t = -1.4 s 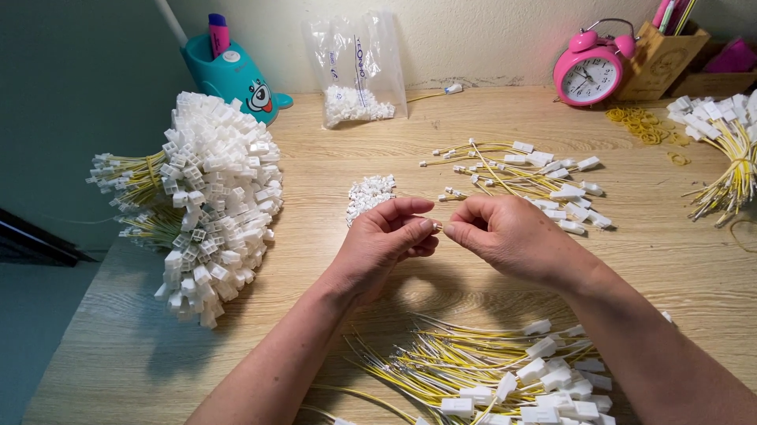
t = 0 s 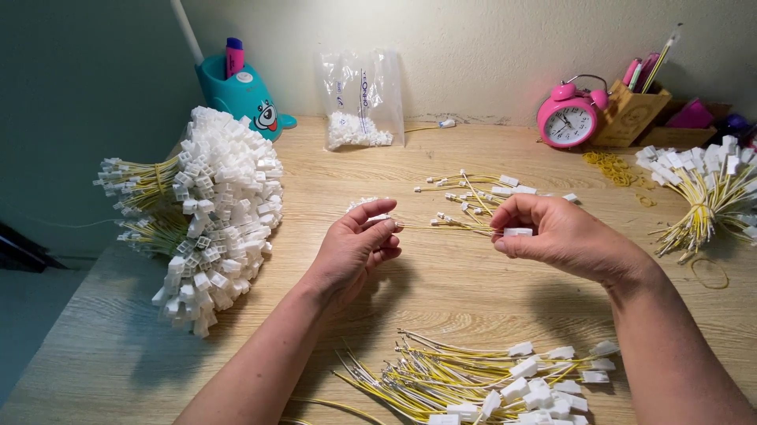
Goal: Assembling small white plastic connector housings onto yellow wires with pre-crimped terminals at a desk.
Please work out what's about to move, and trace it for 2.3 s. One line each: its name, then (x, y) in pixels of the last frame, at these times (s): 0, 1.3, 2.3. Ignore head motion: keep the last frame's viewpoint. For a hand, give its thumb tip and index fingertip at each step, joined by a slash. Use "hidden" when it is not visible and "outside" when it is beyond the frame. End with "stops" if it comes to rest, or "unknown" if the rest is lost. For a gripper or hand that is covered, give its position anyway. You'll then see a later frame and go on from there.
yellow and white wire with white connectors: (467, 229) (464, 217) (456, 216)
right hand: (497, 246)/(495, 233) (506, 223)/(503, 209) (501, 220)/(505, 220)

